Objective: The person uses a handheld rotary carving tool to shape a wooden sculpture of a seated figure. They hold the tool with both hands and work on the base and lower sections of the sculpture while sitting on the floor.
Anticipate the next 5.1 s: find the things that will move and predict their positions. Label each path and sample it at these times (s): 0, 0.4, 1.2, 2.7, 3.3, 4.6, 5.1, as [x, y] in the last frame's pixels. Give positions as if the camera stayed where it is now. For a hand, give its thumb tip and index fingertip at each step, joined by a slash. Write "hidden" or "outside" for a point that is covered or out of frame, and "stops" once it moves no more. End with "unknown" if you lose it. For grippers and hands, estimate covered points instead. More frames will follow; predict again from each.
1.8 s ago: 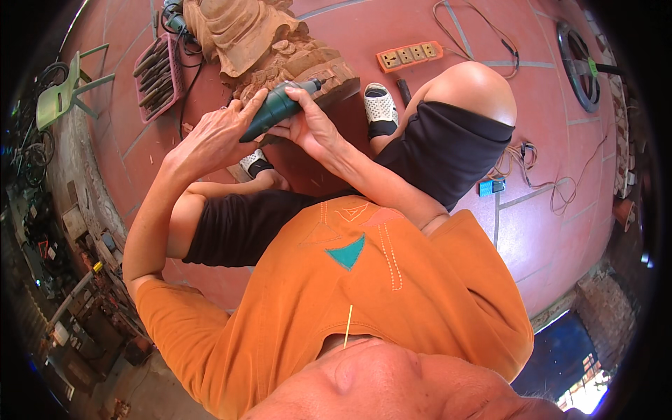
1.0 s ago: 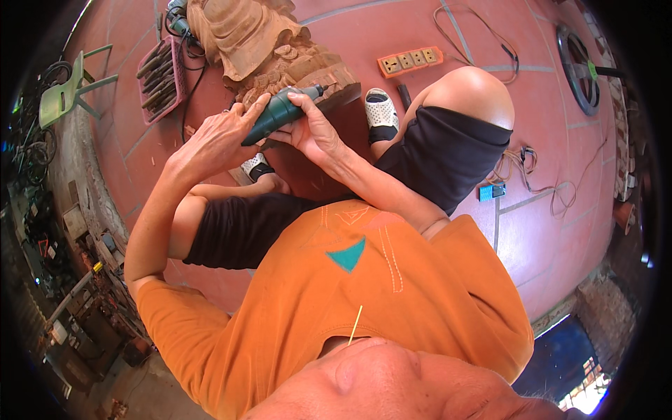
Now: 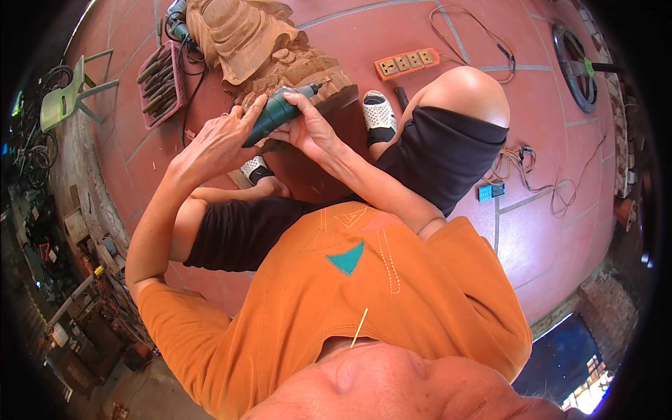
green handheld rotary carving tool: [277, 111] [278, 116] [278, 114] [279, 118] [268, 124] [239, 120] [244, 114]
left hand: [256, 145]/[261, 93] [260, 147]/[266, 97] [251, 148]/[263, 96] [254, 150]/[265, 99] [242, 162]/[256, 106] [216, 157]/[223, 110] [226, 146]/[232, 102]
right hand: [289, 95]/[277, 95] [293, 99]/[280, 99] [290, 99]/[280, 98] [293, 102]/[284, 98] [279, 110]/[269, 109] [247, 96]/[238, 102] [255, 88]/[244, 98]

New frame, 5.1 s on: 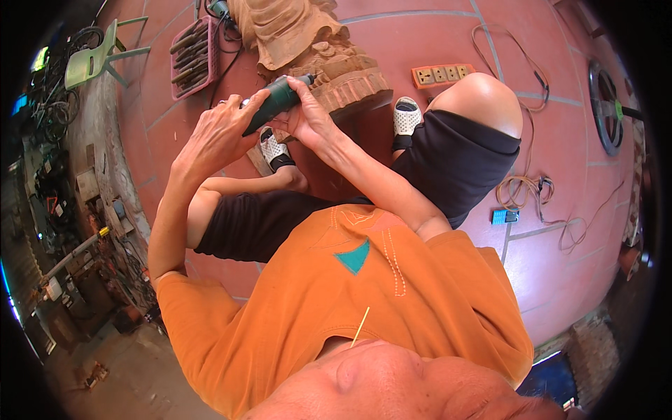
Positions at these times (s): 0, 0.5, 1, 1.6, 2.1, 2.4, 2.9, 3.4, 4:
left hand: [254, 130]/[266, 87] [254, 127]/[273, 85] [254, 127]/[277, 86] [254, 133]/[279, 90] [255, 133]/[280, 92] [254, 132]/[277, 90] [254, 129]/[273, 88] [254, 130]/[275, 89] [256, 134]/[277, 93]
right hand: [291, 76]/[278, 84] [296, 75]/[280, 81] [300, 76]/[282, 81] [303, 80]/[284, 87] [303, 83]/[287, 88] [301, 82]/[285, 88] [296, 78]/[280, 84] [296, 76]/[279, 84] [302, 82]/[285, 87]

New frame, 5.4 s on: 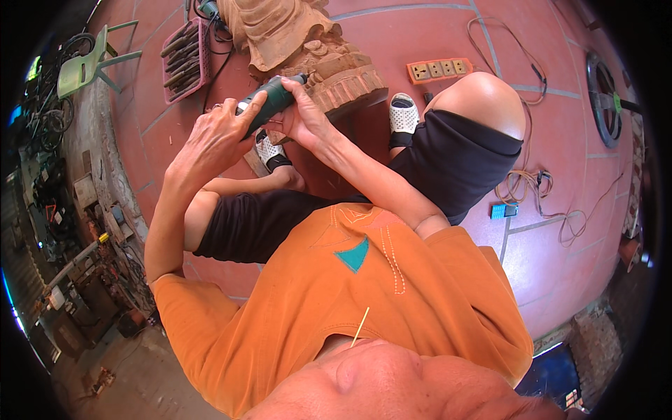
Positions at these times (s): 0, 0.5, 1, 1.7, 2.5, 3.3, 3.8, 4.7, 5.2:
green handheld rotary carving tool: [272, 100] [276, 106] [275, 108] [266, 105] [267, 106] [270, 114] [269, 112] [265, 107] [266, 106]
left hand: [249, 134]/[263, 91] [246, 142]/[267, 96] [243, 141]/[267, 96] [240, 140]/[256, 95] [241, 142]/[260, 95] [241, 150]/[261, 104] [239, 147]/[258, 101] stops
right hand: [286, 78]/[269, 85] [292, 83]/[275, 90] [291, 85]/[274, 91] [278, 83]/[266, 89] [280, 83]/[266, 91] [284, 93]/[269, 98] [282, 91]/[269, 97] [277, 85]/[265, 91] [278, 84]/[265, 90]

